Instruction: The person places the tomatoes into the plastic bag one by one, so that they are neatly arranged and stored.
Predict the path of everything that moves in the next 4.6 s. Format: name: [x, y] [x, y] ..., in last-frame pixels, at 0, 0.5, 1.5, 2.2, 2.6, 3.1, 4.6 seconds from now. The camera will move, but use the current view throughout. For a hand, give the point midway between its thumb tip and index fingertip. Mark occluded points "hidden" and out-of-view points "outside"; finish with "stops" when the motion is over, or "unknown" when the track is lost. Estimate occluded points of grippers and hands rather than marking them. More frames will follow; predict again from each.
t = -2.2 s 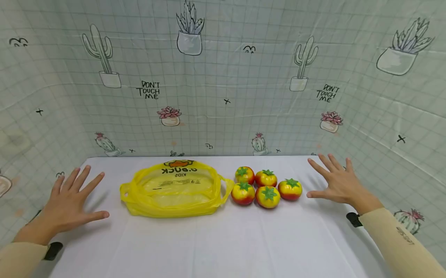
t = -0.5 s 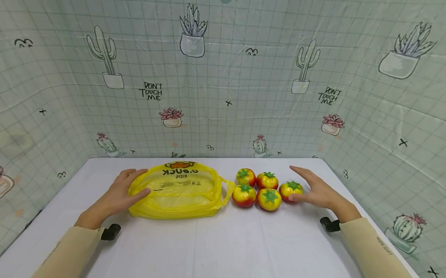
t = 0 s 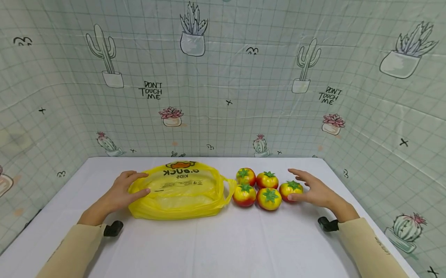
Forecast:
red-yellow tomato: [291, 192] [291, 192] [291, 192] [291, 192] [291, 192] [292, 187] [261, 182]
right hand: [288, 181] [288, 182] [288, 184] [287, 187] [287, 187] [289, 183] [257, 180]

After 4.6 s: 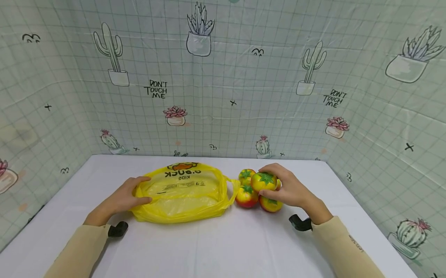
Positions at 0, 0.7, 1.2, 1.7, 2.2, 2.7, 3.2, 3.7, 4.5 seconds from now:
red-yellow tomato: [264, 183] [232, 183] [216, 182] [205, 178] [196, 171] [183, 169] [172, 173] [168, 178] [162, 183]
right hand: [260, 182] [229, 182] [214, 181] [202, 177] [193, 169] [181, 168] [170, 173] [165, 177] [161, 182]

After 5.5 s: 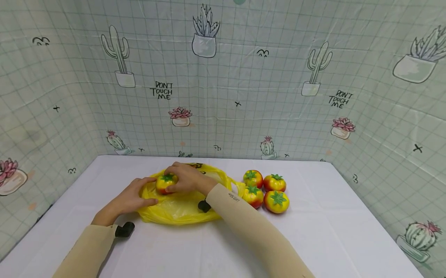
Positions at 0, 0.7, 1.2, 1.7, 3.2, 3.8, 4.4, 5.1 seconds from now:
right hand: [168, 182] [172, 178] [185, 183] [207, 188] [267, 182] [272, 193] [274, 199] [276, 202]

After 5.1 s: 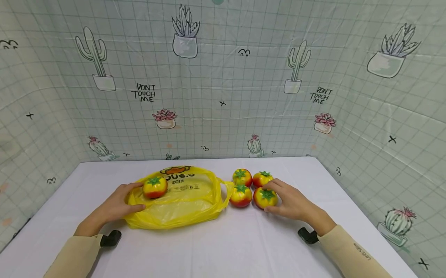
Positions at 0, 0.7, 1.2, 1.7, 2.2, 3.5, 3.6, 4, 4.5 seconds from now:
red-yellow tomato: [266, 198] [265, 198] [265, 195] [252, 187] [232, 182] [191, 180] [189, 180] [182, 181] [179, 182]
right hand: [264, 198] [264, 198] [264, 194] [251, 188] [233, 182] [191, 179] [189, 180] [183, 180] [180, 182]

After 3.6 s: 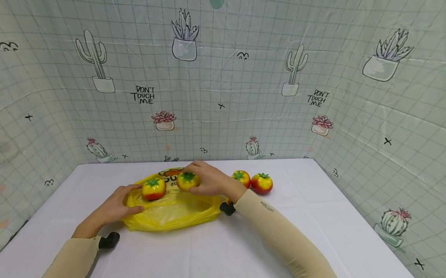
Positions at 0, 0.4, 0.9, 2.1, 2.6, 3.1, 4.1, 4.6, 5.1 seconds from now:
red-yellow tomato: [188, 181] [181, 182] stops
right hand: [188, 181] [182, 181] [179, 183] [178, 182] [177, 183] [175, 181] [191, 183] [210, 184] [226, 184]

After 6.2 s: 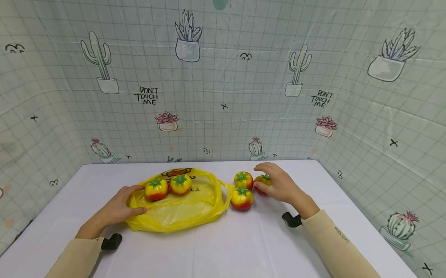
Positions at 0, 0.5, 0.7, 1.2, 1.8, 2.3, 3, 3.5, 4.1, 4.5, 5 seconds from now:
red-yellow tomato: [263, 184] [263, 184] [263, 184] [263, 184] [265, 184] [265, 185] [264, 185] [266, 183] [265, 180] [261, 175] [251, 175]

